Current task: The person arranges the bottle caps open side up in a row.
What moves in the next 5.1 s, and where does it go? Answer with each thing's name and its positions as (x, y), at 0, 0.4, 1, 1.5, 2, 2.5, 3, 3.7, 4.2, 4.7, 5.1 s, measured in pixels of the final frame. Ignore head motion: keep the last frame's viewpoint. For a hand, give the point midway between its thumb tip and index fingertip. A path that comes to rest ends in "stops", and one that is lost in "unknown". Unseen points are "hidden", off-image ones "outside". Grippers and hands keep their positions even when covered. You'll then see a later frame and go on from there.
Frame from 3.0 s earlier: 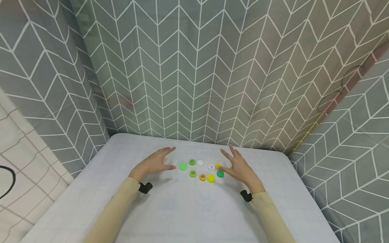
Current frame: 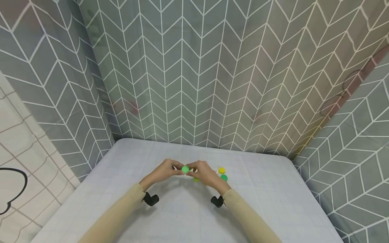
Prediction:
bright green bottle cap: (185, 169) (187, 174) (186, 178) (185, 179) (183, 190) (181, 198) stops
left hand: (184, 173) (185, 177) (183, 179) (182, 180) (178, 191) (179, 197) (179, 197) (183, 184) (188, 170) (191, 174) (195, 180)
right hand: (183, 173) (185, 178) (185, 182) (185, 180) (184, 190) (183, 197) (183, 197) (190, 182) (199, 167) (198, 174) (197, 179)

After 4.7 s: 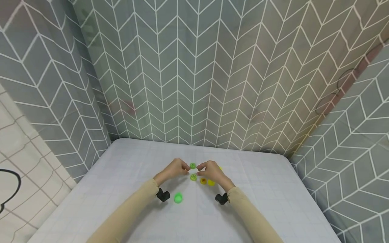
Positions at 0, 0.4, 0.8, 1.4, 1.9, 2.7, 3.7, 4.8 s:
olive green bottle cap: (193, 178) (194, 177) (193, 177) (194, 177) (193, 176) (194, 169) (194, 174) (190, 197)
left hand: (188, 174) (192, 179) (191, 180) (191, 180) (191, 179) (192, 171) (191, 176) (186, 198)
right hand: (195, 173) (194, 179) (193, 180) (193, 180) (192, 178) (193, 170) (194, 175) (193, 198)

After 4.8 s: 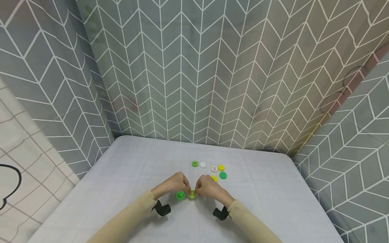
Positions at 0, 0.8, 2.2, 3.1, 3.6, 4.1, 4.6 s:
left hand: (188, 195) (187, 194) (195, 171) (192, 163) (192, 166) stops
right hand: (195, 196) (192, 196) (196, 170) (197, 162) (196, 165) stops

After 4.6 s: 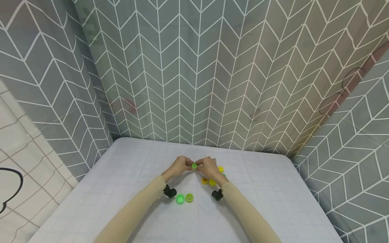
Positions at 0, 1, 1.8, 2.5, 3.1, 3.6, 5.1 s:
leaf green bottle cap: (194, 166) (197, 164) (201, 177) (202, 194) (200, 199) stops
left hand: (192, 169) (195, 166) (198, 178) (199, 194) (197, 198) (198, 196) (199, 164)
right hand: (194, 168) (196, 166) (202, 179) (204, 195) (202, 199) (200, 198) (204, 165)

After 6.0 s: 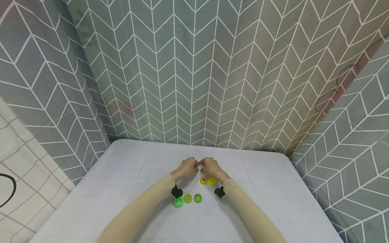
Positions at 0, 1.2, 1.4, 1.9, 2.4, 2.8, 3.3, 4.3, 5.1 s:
plain white bottle cap: (199, 167) (198, 166) (199, 166) (200, 164) (204, 176) (206, 184) (208, 195) (209, 199) (209, 198)
left hand: (197, 169) (196, 169) (197, 168) (198, 167) (200, 176) (203, 185) (204, 194) (207, 198) (194, 205)
right hand: (199, 168) (198, 168) (198, 168) (199, 168) (204, 176) (208, 185) (212, 195) (211, 198) (208, 196)

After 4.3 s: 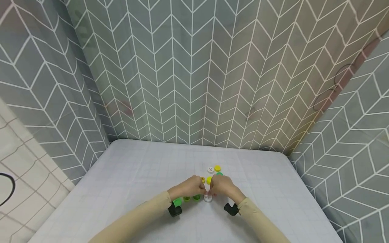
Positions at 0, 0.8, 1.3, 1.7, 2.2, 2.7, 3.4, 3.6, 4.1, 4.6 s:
left hand: (205, 197) (192, 204) (187, 202) (187, 201) (197, 181) (199, 183) (200, 184) (199, 183) (199, 177) (200, 175)
right hand: (209, 197) (206, 194) (201, 185) (201, 183) (201, 183) (202, 184) (201, 183) (200, 182) (200, 175) (202, 176)

